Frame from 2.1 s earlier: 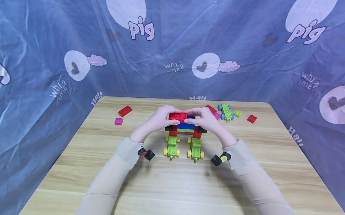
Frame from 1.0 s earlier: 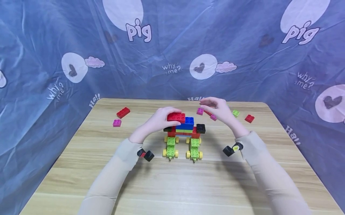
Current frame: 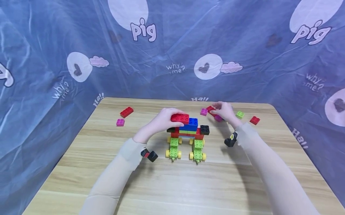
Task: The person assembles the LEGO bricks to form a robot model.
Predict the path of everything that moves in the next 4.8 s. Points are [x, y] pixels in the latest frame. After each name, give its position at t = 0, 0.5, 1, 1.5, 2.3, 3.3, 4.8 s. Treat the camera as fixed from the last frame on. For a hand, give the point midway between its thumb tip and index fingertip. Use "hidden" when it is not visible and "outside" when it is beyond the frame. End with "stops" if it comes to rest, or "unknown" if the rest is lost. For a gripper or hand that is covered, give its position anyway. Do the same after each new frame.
red rectangular brick: [212, 110] [212, 110] [212, 109] [211, 110] [213, 102] [201, 115] [200, 117]
right hand: [216, 108] [216, 110] [215, 110] [215, 111] [216, 102] [203, 115] [197, 118]

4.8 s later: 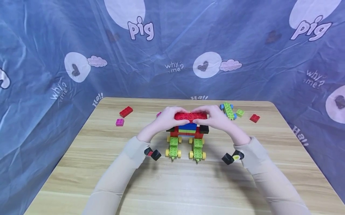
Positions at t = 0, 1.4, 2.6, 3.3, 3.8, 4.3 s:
left hand: [192, 118] [192, 118] [182, 115] [146, 106] [136, 108] [130, 109]

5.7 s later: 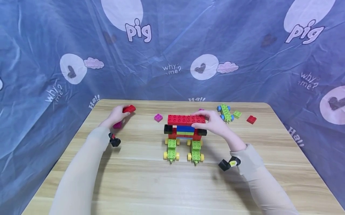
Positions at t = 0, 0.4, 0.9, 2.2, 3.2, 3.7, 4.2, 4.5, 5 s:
red rectangular brick: [129, 109] [138, 105] [158, 103] [185, 110] [187, 115] stops
left hand: [131, 108] [141, 103] [162, 101] [188, 109] [185, 114] stops
right hand: [195, 121] [195, 119] [195, 115] [194, 111] [195, 115] stops

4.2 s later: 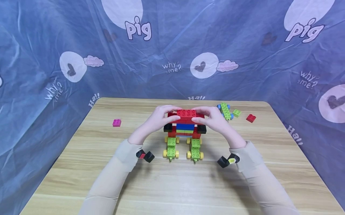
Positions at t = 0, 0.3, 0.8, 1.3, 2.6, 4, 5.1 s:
left hand: [184, 113] [184, 114] [184, 114] [185, 114] [180, 109] [162, 113] [162, 116]
right hand: [195, 114] [195, 115] [194, 116] [194, 116] [195, 116] [186, 115] [185, 115]

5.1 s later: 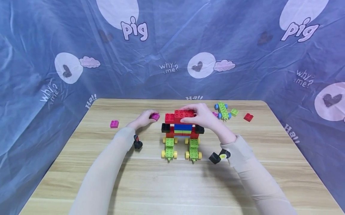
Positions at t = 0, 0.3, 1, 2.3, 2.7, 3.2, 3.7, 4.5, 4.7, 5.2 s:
pink square brick: [155, 117] [155, 115] [156, 107] [162, 114] stops
left hand: [160, 116] [159, 116] [162, 107] [169, 115] [170, 115] [170, 115] [171, 115] [159, 108] [147, 107] [127, 111]
right hand: [183, 115] [183, 115] [183, 115] [183, 115] [183, 115] [183, 115] [183, 115] [183, 114] [183, 114] [177, 110]

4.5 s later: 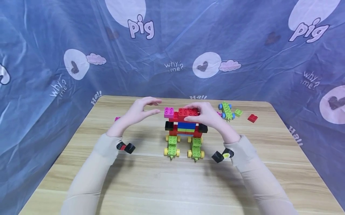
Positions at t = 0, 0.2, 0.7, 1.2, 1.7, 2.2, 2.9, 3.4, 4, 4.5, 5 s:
pink square brick: [118, 119] [118, 119] [118, 119] [118, 119] [118, 121] [118, 121] [136, 108] [152, 104] [160, 107] [163, 108] [164, 109]
left hand: [163, 106] [151, 105] [132, 109] [123, 115] [121, 119] [122, 120] [140, 108] [157, 103] [167, 106] [170, 109] [170, 109]
right hand: [187, 113] [187, 113] [181, 109] [175, 111] stops

